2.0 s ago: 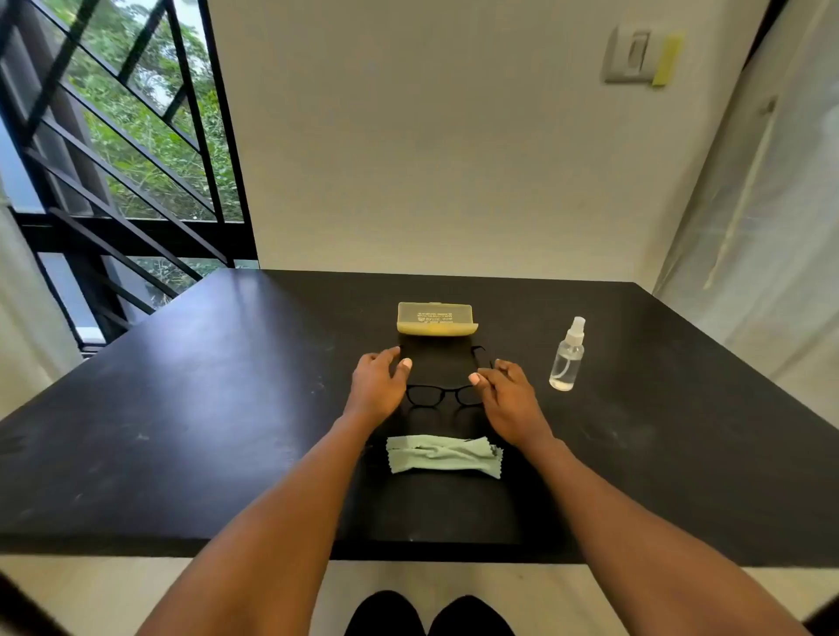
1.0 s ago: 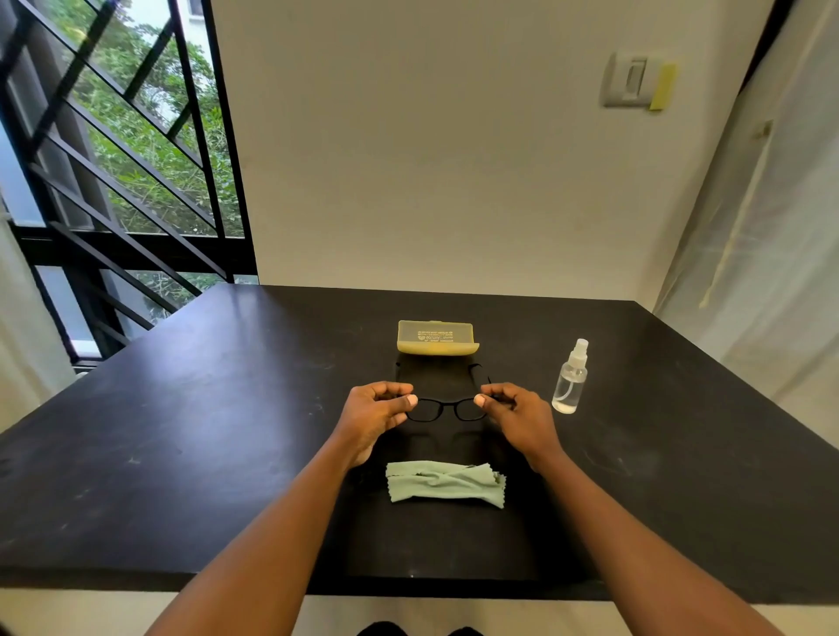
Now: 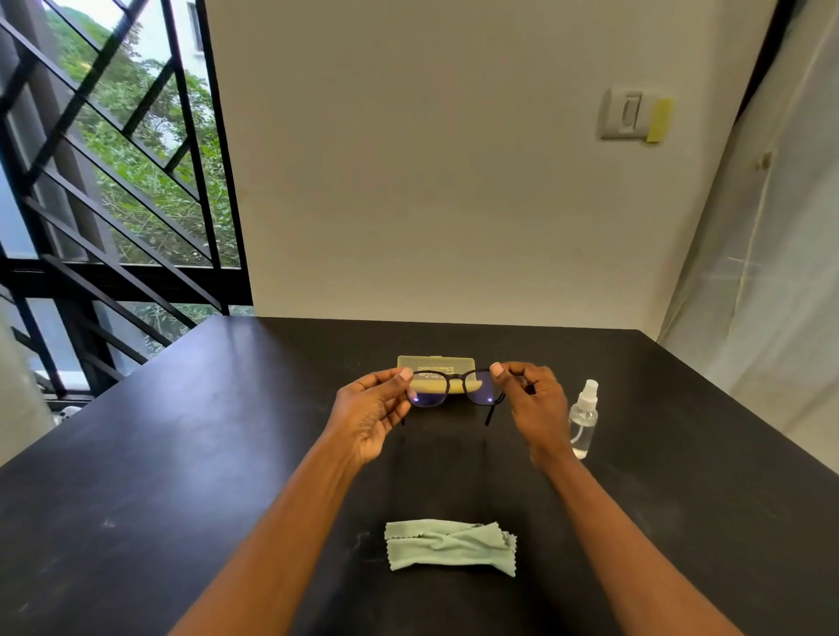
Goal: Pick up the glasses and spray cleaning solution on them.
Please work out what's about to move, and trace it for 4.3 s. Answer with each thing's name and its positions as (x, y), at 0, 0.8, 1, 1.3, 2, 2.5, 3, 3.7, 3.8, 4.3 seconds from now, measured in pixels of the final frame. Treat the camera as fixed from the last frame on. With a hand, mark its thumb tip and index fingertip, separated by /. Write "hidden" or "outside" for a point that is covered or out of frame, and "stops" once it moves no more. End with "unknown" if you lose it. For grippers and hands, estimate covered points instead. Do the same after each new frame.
small clear spray bottle: (582, 421) (582, 421) (582, 421) (582, 421) (582, 421) (553, 424) (531, 449) (481, 432) (467, 431) (449, 431)
right hand: (497, 366)/(495, 366) (500, 371)/(491, 369) (509, 368)/(499, 365) (518, 377)/(518, 375) (551, 408)/(601, 384) (549, 410)/(587, 379) (527, 426)/(552, 384) (458, 432)/(469, 382) (449, 433)/(457, 380) (439, 433)/(440, 381)

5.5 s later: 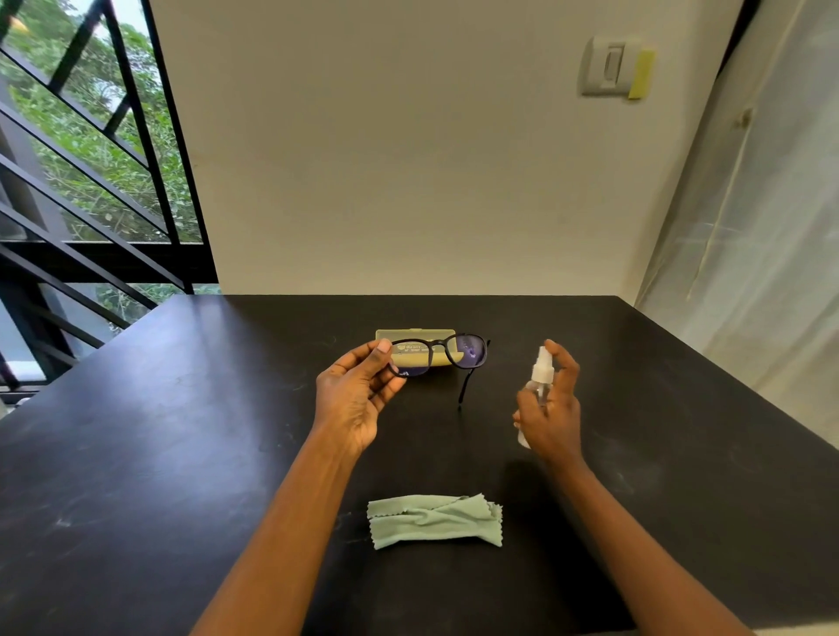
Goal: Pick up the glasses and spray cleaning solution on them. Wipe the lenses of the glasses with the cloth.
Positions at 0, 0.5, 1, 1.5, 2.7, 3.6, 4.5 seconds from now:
black-framed glasses: (438, 351) (439, 353) (440, 354) (440, 357) (445, 359) (445, 357) (451, 364)
small clear spray bottle: (536, 392) (560, 386) stops
light green cleaning cloth: (435, 519) (435, 519) (435, 519) (438, 511) (416, 416) (420, 408) (435, 382)
left hand: (388, 345)/(388, 343) (389, 348)/(388, 345) (389, 350)/(387, 347) (390, 353)/(388, 349) (396, 358)/(398, 354) (392, 350)/(398, 349) (401, 355)/(409, 354)
right hand: (524, 385)/(550, 342) (540, 392)/(572, 345) (483, 431)/(486, 443) (456, 481)/(455, 488) (422, 378)/(425, 357) (429, 376)/(429, 344) (435, 385)/(418, 358)

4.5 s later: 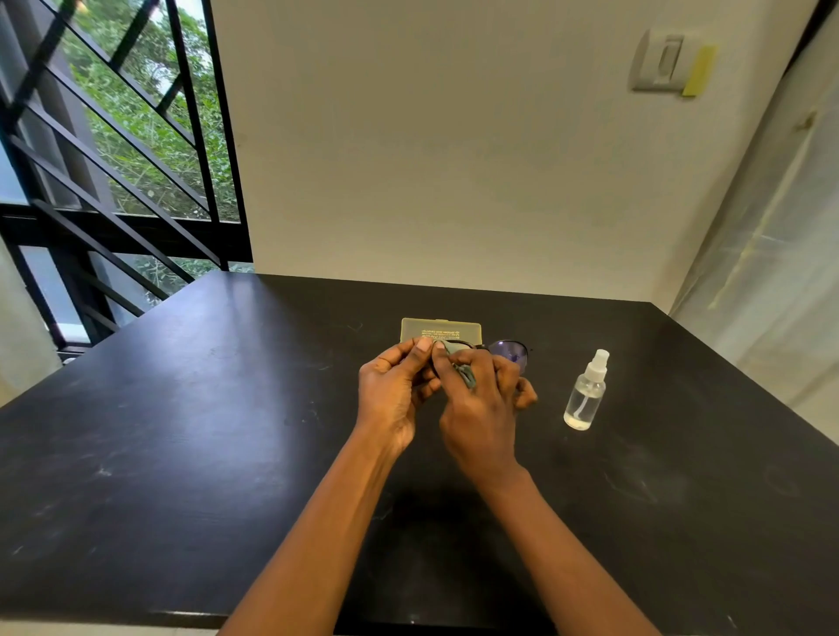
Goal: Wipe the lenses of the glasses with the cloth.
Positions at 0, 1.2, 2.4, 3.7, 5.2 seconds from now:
black-framed glasses: (478, 355) (476, 357) (473, 356) (468, 351) (458, 357)
light green cleaning cloth: (463, 371) (466, 386) (459, 403) (489, 410) (472, 402)
left hand: (429, 342)/(437, 342) (423, 344)/(429, 344) (419, 343)/(426, 343) (411, 338)/(418, 334) (405, 351)/(412, 345)
right hand: (461, 374)/(446, 346) (461, 386)/(446, 357) (475, 396)/(459, 362) (516, 367)/(509, 362) (483, 386)/(484, 372)

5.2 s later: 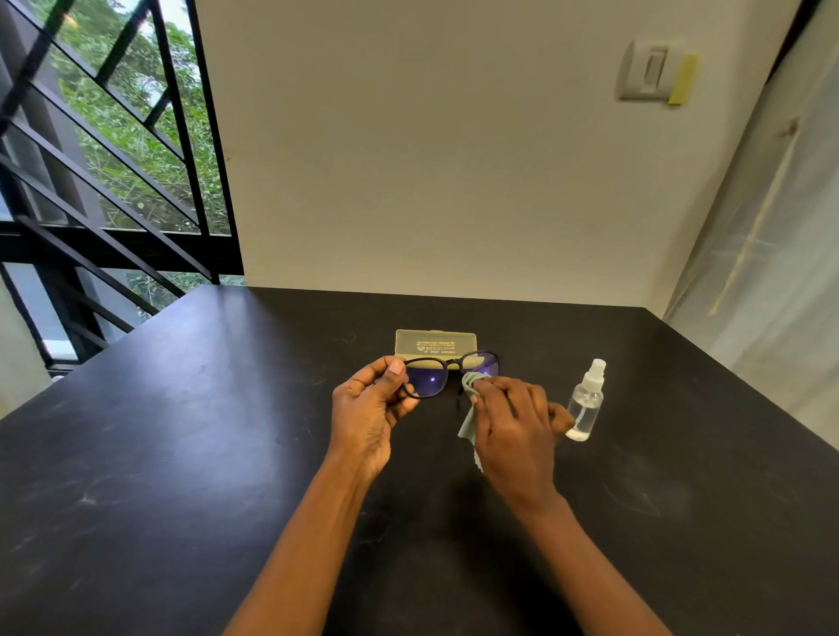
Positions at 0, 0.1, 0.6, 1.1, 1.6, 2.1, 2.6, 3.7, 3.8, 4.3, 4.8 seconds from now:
light green cleaning cloth: (469, 417) (474, 423) (479, 368) (500, 378) (488, 383) (490, 372) (502, 362) (499, 359) (495, 359) (493, 391) (499, 365)
right hand: (480, 400)/(481, 386) (489, 398)/(490, 387) (490, 394)/(484, 362) (507, 406)/(505, 369) (491, 417)/(487, 384) (495, 403)/(488, 372) (505, 393)/(502, 361) (504, 394)/(500, 359) (498, 392)/(492, 357) (494, 423)/(490, 388) (506, 400)/(503, 364)

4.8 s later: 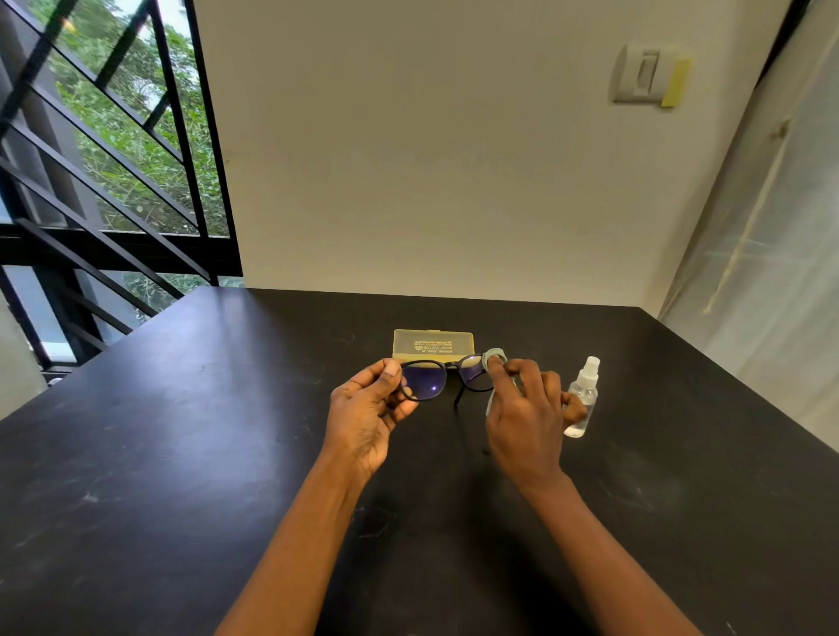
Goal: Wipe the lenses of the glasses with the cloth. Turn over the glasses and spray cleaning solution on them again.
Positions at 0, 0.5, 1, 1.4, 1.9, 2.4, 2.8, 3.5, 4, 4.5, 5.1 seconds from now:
black-framed glasses: (452, 374) (450, 372) (446, 371) (438, 362) (442, 372) (449, 416) (432, 421) (460, 394) (453, 405) (441, 389) (446, 390)
light green cleaning cloth: (494, 362) (488, 372) (488, 393) (493, 441) (467, 493) (482, 495) stops
left hand: (394, 367)/(402, 362) (393, 364)/(399, 359) (385, 363)/(394, 358) (382, 357)/(389, 351) (386, 372)/(394, 365) (388, 398)/(403, 389) (384, 399)/(395, 389) (451, 400)/(452, 379) (420, 390)/(419, 370) (403, 389)/(394, 369) (405, 388)/(393, 365)
right hand: (502, 397)/(499, 362) (494, 401)/(477, 369) (512, 400)/(502, 367) (505, 415)/(497, 395) (468, 463)/(458, 466) (524, 372)/(504, 383) (526, 360)/(517, 357) (472, 343)/(468, 352) (477, 358)/(461, 365) (522, 402)/(527, 420) (556, 390)/(589, 347)

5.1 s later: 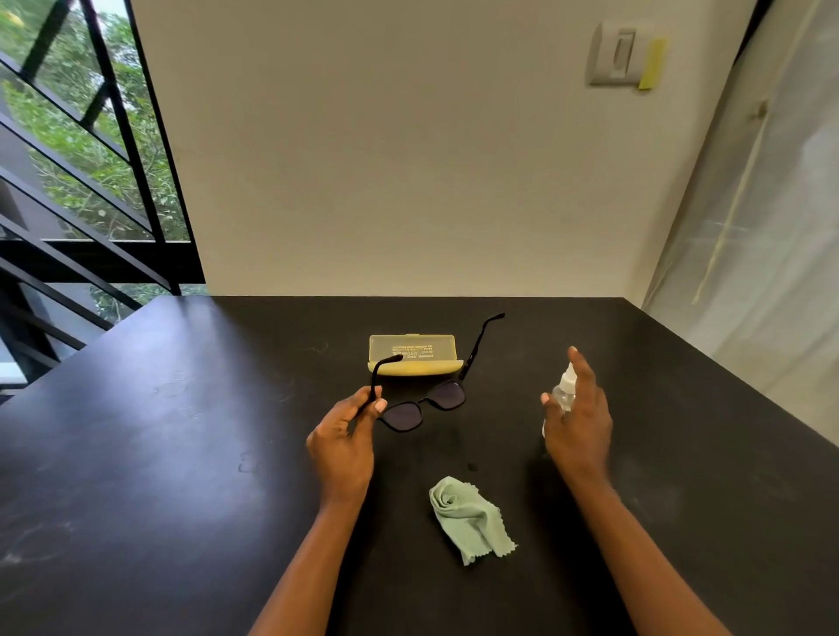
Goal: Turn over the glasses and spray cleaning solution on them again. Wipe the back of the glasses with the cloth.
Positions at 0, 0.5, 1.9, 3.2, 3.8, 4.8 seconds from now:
black-framed glasses: (425, 404) (433, 404) (442, 390) (441, 400) (438, 403) (432, 408)
small clear spray bottle: (561, 397) (481, 419) (449, 438) (511, 423) (566, 397) (564, 405)
light green cleaning cloth: (471, 521) (471, 521) (471, 521) (471, 521) (471, 521) (459, 505)
left hand: (380, 404)/(365, 379) (389, 403)/(376, 378) (399, 399)/(387, 375) (398, 399)/(386, 373) (392, 396)/(381, 373) (385, 395)/(374, 374)
right hand: (543, 395)/(577, 348) (476, 397)/(501, 348) (436, 442)/(428, 392) (495, 414)/(507, 366) (547, 397)/(586, 349) (453, 468)/(437, 455)

